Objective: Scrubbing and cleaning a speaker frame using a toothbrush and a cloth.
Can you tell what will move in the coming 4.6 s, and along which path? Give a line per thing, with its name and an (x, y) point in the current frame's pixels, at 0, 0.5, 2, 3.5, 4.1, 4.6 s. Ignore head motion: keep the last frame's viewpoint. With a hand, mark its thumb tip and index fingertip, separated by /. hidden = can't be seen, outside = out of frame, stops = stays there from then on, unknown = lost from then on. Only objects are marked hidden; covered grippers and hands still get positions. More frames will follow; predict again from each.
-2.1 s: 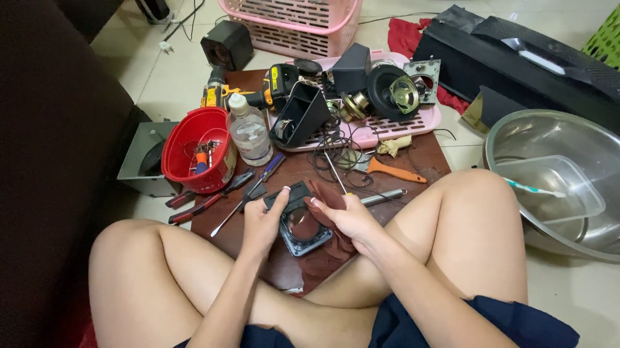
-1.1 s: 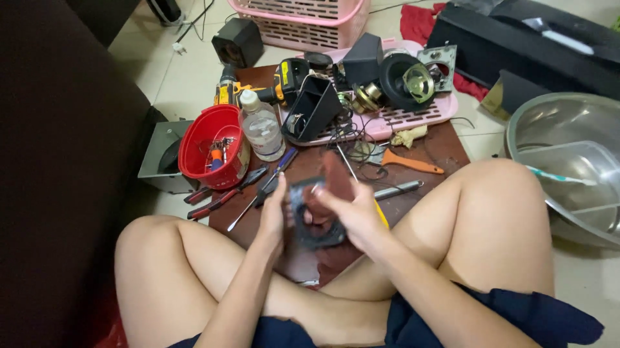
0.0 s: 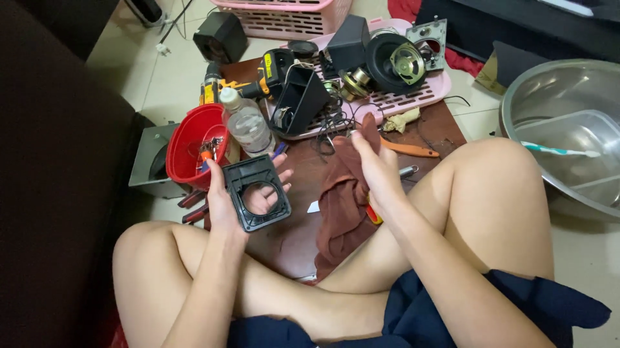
black speaker front panel with round hole: (256, 192) (253, 188) (296, 179) (252, 148) (255, 201) (238, 188)
brown cloth: (344, 198) (324, 217) stops
left hand: (203, 158)/(264, 151) (184, 157)/(257, 140) (258, 179)/(263, 172) (168, 192)/(189, 189) (278, 234)/(249, 187) (257, 206)/(236, 189)
right hand: (351, 130)/(352, 131) (275, 243)/(288, 159) (334, 167)/(321, 182) (273, 138)/(281, 148) (259, 190)/(270, 202) (304, 101)/(312, 106)

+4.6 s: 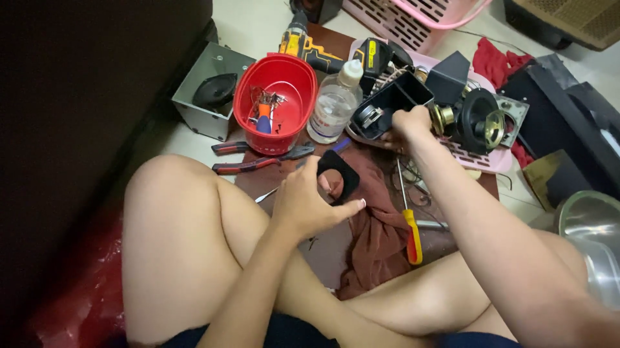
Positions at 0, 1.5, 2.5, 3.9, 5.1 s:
black speaker front panel with round hole: (335, 178) (318, 172) (307, 194) (360, 222) (358, 230)
black speaker housing with driver inside: (391, 106) (466, 169) (349, 245) (370, 232) (370, 214)
thin black cable: (412, 174) (415, 184) (447, 187) stops
left hand: (354, 209)/(327, 177) (340, 193)/(313, 172) (305, 157)/(329, 167) (373, 214)/(365, 214) (361, 211)/(342, 187)
right hand: (398, 117)/(398, 125) (495, 194)/(485, 194) (410, 202)/(409, 206) (348, 274)/(373, 276) (377, 260)/(381, 283)

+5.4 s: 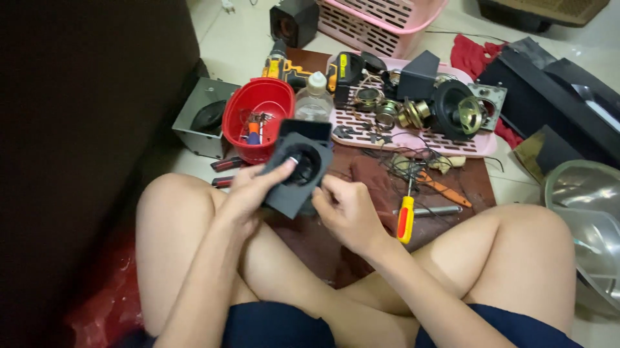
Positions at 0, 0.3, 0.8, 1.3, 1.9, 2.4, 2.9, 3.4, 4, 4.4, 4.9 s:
black speaker front panel with round hole: (295, 174) (218, 97) (192, 83) hidden hidden hidden hidden hidden hidden hidden hidden
black speaker housing with driver inside: (301, 159) (220, 86) (210, 85) (220, 90) stops
thin black cable: (409, 168) (409, 168) (409, 168) (409, 168) (416, 162) (444, 169) (490, 154) (412, 160) (325, 106) (346, 114) (355, 141)
left hand: (292, 164)/(286, 172) (222, 84)/(205, 105) (181, 64)/(187, 86) (202, 116)/(167, 129) (367, 145)/(376, 123) (362, 158)/(353, 176) (203, 128)/(219, 146) (410, 167)/(392, 160) (252, 90)/(272, 116) (303, 102)/(310, 126) (315, 88)/(322, 115)
right hand: (310, 194)/(326, 212) (276, 168)/(288, 192) (353, 214)/(354, 224) (368, 209)/(367, 218) (387, 204)/(384, 208) (384, 156)/(387, 141) (495, 129)/(511, 137) (421, 136)/(435, 104) (499, 162)/(539, 135) (423, 193)/(426, 148) (391, 144)/(370, 154)

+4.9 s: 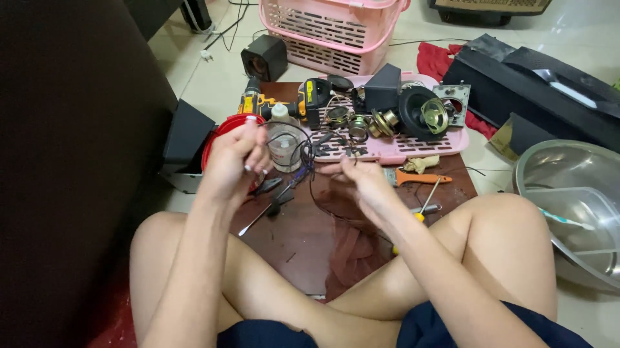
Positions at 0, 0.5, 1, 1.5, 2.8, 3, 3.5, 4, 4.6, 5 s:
empty black speaker housing: (383, 88) (383, 88) (383, 88) (383, 88) (383, 88) (383, 88) (383, 88) (383, 88) (383, 88) (378, 47)
thin black cable: (300, 159) (320, 144) (205, 190) (181, 195) (164, 106) (168, 102) (159, 125) stops
left hand: (252, 120)/(263, 142) (231, 145)/(240, 166) (159, 162)/(172, 171) (93, 199)/(104, 203) (137, 87)/(136, 90) (164, 119)/(144, 119) (262, 171)/(259, 159) (260, 167)/(262, 190) (275, 160)/(264, 158) (279, 157)/(267, 156)
right hand: (344, 155)/(328, 167) (416, 119)/(389, 119) (313, 249)/(337, 177) (412, 162)/(415, 171) (361, 203)/(360, 179) (368, 201)/(368, 188) (366, 199)/(367, 192) (378, 168)/(375, 176) (348, 84)/(391, 59) (355, 53)/(392, 34)

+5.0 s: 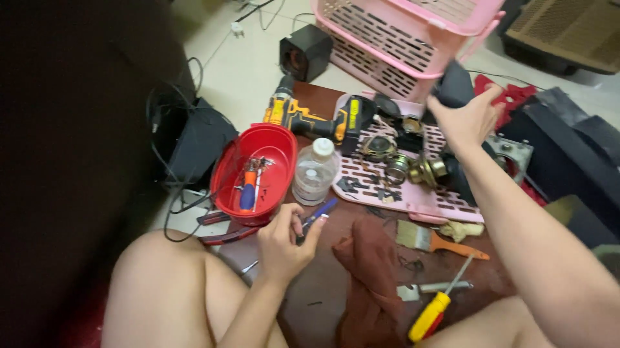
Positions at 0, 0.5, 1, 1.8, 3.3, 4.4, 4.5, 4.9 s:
empty black speaker housing: (453, 89) (420, 180) (413, 234) (403, 242) (347, 270) (349, 285) (341, 283) (345, 262)
left hand: (319, 219)/(305, 215) (316, 244)/(300, 237) (408, 297)/(396, 287) (491, 330)/(465, 323) outside/(365, 276) (395, 317)/(377, 291) (392, 312)/(369, 288) (423, 290)/(377, 269)
right hand: (433, 97)/(488, 89) (495, 245)/(478, 221) outside/(498, 298) (493, 339)/(480, 295) (438, 307)/(436, 338) (494, 338)/outside (470, 321)/outside (508, 283)/(507, 275)

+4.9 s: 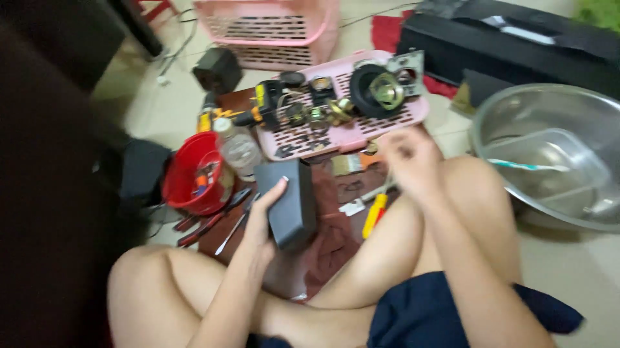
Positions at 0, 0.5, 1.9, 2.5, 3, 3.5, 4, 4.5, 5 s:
empty black speaker housing: (287, 204) (310, 177) (286, 189) (246, 194) (282, 206) (272, 226) (282, 218) stops
teal and white toothbrush: (525, 166) (496, 168) (552, 156) (567, 151) (311, 173) (307, 183) (303, 192) (300, 207) (300, 210)
left hand: (283, 172)/(286, 187) (308, 147)/(312, 161) (253, 174)/(291, 164) (245, 192)/(264, 174) (269, 206)/(266, 207) (255, 214)/(243, 210) (265, 210)/(271, 241) stops
right hand: (382, 147)/(384, 143) (504, 159)/(529, 167) (554, 173)/(558, 187) (560, 177)/(571, 184) (341, 184)/(337, 195) (324, 185)/(324, 205) (323, 197)/(326, 215) (322, 213)/(318, 216) (319, 214)/(318, 216)

